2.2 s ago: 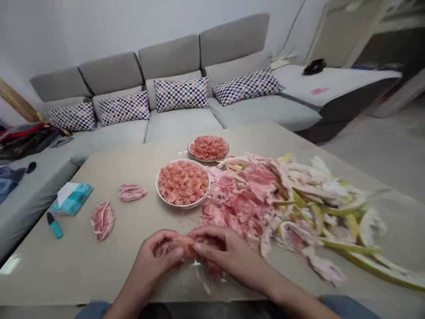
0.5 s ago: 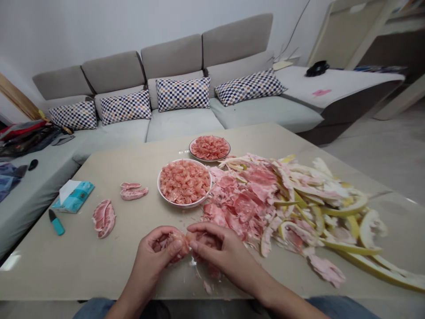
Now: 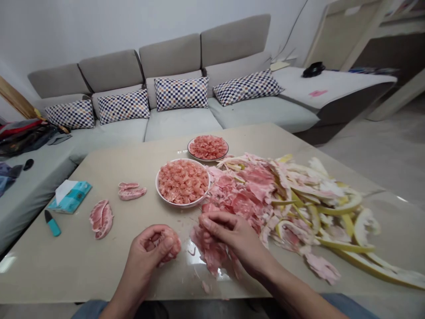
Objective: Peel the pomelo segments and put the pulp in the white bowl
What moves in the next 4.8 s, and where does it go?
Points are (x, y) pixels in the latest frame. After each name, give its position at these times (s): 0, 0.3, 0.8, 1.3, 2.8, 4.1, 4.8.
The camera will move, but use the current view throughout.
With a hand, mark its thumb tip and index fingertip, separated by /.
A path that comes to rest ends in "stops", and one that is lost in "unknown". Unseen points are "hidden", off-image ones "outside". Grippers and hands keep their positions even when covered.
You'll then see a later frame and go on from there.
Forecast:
pink pomelo segment: (169, 244) (170, 243) (164, 236) (167, 236) (175, 243) (171, 246) (172, 253)
left hand: (175, 235)/(175, 237) (174, 231)/(179, 237) (171, 231)/(174, 223) (175, 234)/(175, 223) (182, 246)/(178, 234) (174, 234)/(177, 229) (185, 240)/(186, 245)
right hand: (202, 222)/(199, 227) (201, 223)/(196, 224) (185, 170)/(182, 169) (196, 175)/(190, 171) (184, 234)/(186, 232) (196, 221)/(193, 217) (183, 237)/(182, 235)

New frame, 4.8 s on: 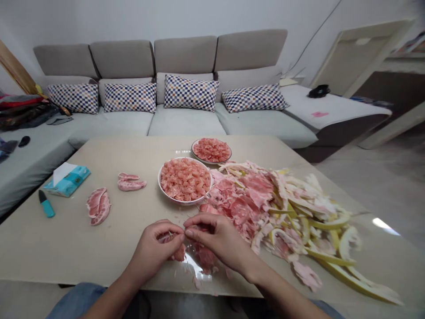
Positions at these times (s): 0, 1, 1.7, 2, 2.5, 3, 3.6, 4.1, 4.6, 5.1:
pink pomelo segment: (174, 245) (176, 244) (179, 244) (184, 243) (190, 237) (184, 239) (187, 240) (189, 241) (186, 247) (184, 242)
left hand: (188, 234)/(188, 239) (190, 235)/(187, 237) (178, 221)/(182, 231) (183, 227)/(184, 231) (195, 242)/(192, 235) (193, 247)/(182, 225) (201, 255)/(191, 220) (195, 260)/(192, 224) (200, 262)/(198, 241) (197, 257)/(192, 229)
right hand: (186, 231)/(185, 228) (194, 168)/(184, 167) (194, 246)/(188, 238) (190, 254)/(187, 241) (197, 247)/(193, 234) (203, 240)/(198, 248) (204, 247)/(198, 251) (194, 249)/(198, 256) (211, 237)/(207, 242) (197, 250)/(192, 249)

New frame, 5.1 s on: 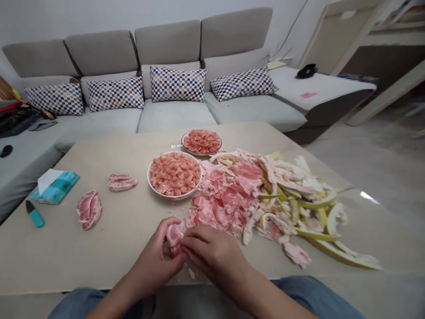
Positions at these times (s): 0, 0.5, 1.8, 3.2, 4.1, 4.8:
left hand: (187, 251)/(182, 223) (187, 248)/(184, 229) (177, 230)/(174, 215) (179, 236)/(175, 217) (176, 233)/(178, 229) (178, 237)/(184, 236)
right hand: (187, 244)/(182, 244) (191, 242)/(186, 247) (188, 238)/(183, 246) (185, 233)/(186, 236) (184, 234)/(181, 233) (197, 221)/(193, 224)

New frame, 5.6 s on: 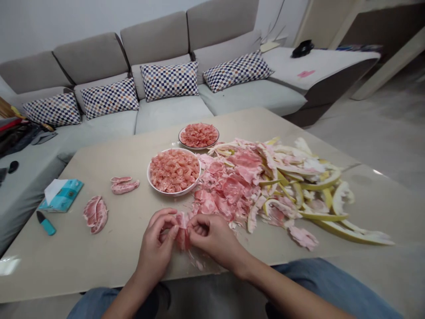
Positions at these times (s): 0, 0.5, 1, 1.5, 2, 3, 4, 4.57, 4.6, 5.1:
pink pomelo segment: (182, 230) (184, 233) (181, 235) (178, 227) (171, 233) (179, 234) (166, 227) (167, 227) (167, 227) (165, 234)
thin pink pomelo membrane: hidden hidden hidden hidden hidden hidden (186, 222) (191, 215) (193, 214) (189, 219)
left hand: (176, 225)/(180, 230) (174, 235)/(185, 227) (171, 226)/(177, 224) (165, 217)/(165, 216) (169, 216)/(169, 217) (170, 219)/(171, 224) (153, 207)/(160, 211) (171, 221)/(162, 204) (171, 221)/(162, 204) (174, 223)/(171, 216)
right hand: (190, 232)/(187, 238) (189, 236)/(187, 242) (189, 238)/(188, 243) (186, 221)/(189, 228) (173, 244)/(180, 232) (182, 224)/(185, 238) (188, 213)/(187, 218) (196, 209)/(194, 207) (197, 207)/(195, 205) (188, 216)/(187, 212)

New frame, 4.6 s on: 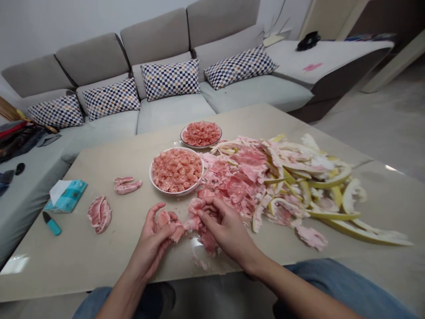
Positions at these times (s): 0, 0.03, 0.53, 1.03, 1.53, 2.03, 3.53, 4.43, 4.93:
pink pomelo segment: (170, 227) (170, 227) (168, 234) (167, 236) (163, 235) (160, 176) (190, 214) (179, 228) (183, 233)
thin pink pomelo membrane: (195, 215) (196, 214) (192, 219) (189, 229) (198, 221) (201, 220) hidden hidden hidden
left hand: (174, 221)/(165, 204) (174, 221)/(165, 204) (178, 223)/(174, 216) (183, 229)/(186, 222) (175, 220)/(175, 222) (173, 167)/(168, 166) (167, 211)/(155, 193) (180, 221)/(185, 219) (184, 222)/(188, 220)
right hand: (199, 208)/(198, 207) (201, 206)/(199, 205) (191, 216)/(190, 212) (184, 224)/(185, 227) (195, 211)/(192, 212) (209, 207)/(199, 199) (201, 211)/(196, 213) (192, 226)/(190, 223) (194, 225)/(189, 226)

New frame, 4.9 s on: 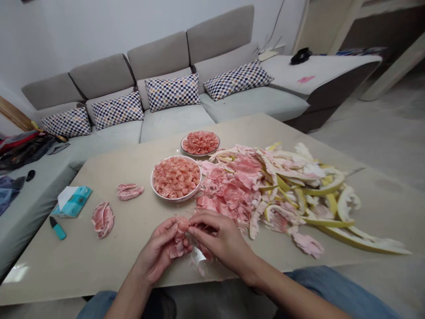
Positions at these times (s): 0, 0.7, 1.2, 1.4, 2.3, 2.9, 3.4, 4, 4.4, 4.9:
pink pomelo segment: (179, 236) (166, 225) (170, 228) (172, 228) (174, 231) (169, 229) (164, 228) (159, 229) (171, 233) (173, 236)
left hand: (180, 225)/(185, 224) (166, 216)/(169, 213) (177, 229)/(177, 224) (177, 230)/(177, 223) (177, 233)/(180, 220) (172, 228)/(173, 220) (168, 226)/(171, 221) (159, 218)/(163, 220) (173, 224)/(176, 226) (172, 222)/(174, 231)
right hand: (189, 228)/(185, 229) (181, 178)/(168, 167) (182, 230)/(178, 222) (185, 226)/(178, 223) (184, 222)/(181, 225) (188, 215)/(183, 216) (185, 196)/(183, 195) (178, 225)/(170, 213) (182, 226)/(177, 225) (182, 227)/(183, 231)

